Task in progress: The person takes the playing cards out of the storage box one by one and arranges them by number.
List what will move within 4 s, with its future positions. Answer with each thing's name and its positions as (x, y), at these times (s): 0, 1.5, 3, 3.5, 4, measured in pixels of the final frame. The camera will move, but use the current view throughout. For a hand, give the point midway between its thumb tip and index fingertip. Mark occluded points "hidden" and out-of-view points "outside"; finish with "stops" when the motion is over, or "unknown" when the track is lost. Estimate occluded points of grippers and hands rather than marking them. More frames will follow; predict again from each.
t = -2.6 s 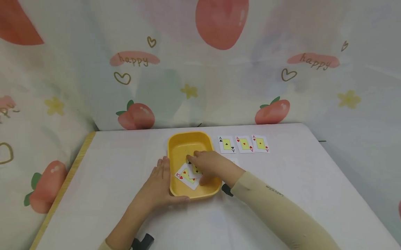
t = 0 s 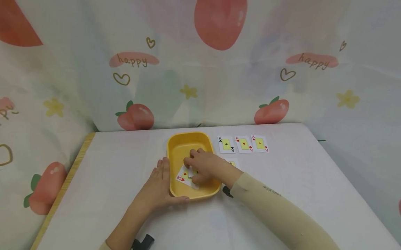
three of spades card: (194, 170) (195, 171) (200, 165) (218, 164) (239, 184)
right hand: (199, 172) (197, 172) (203, 166) (220, 165) (239, 184)

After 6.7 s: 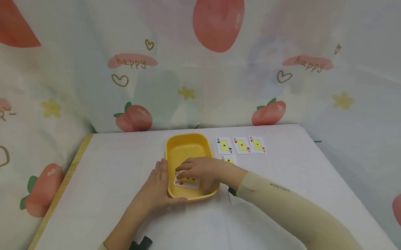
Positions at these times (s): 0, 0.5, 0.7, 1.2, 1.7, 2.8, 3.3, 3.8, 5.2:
three of hearts card: (187, 179) (188, 178) (188, 177) (186, 176) (188, 179) (194, 172) (207, 165) (226, 164) (257, 182)
right hand: (196, 185) (194, 182) (195, 179) (193, 178) (192, 180) (198, 171) (211, 165) (229, 165) (260, 183)

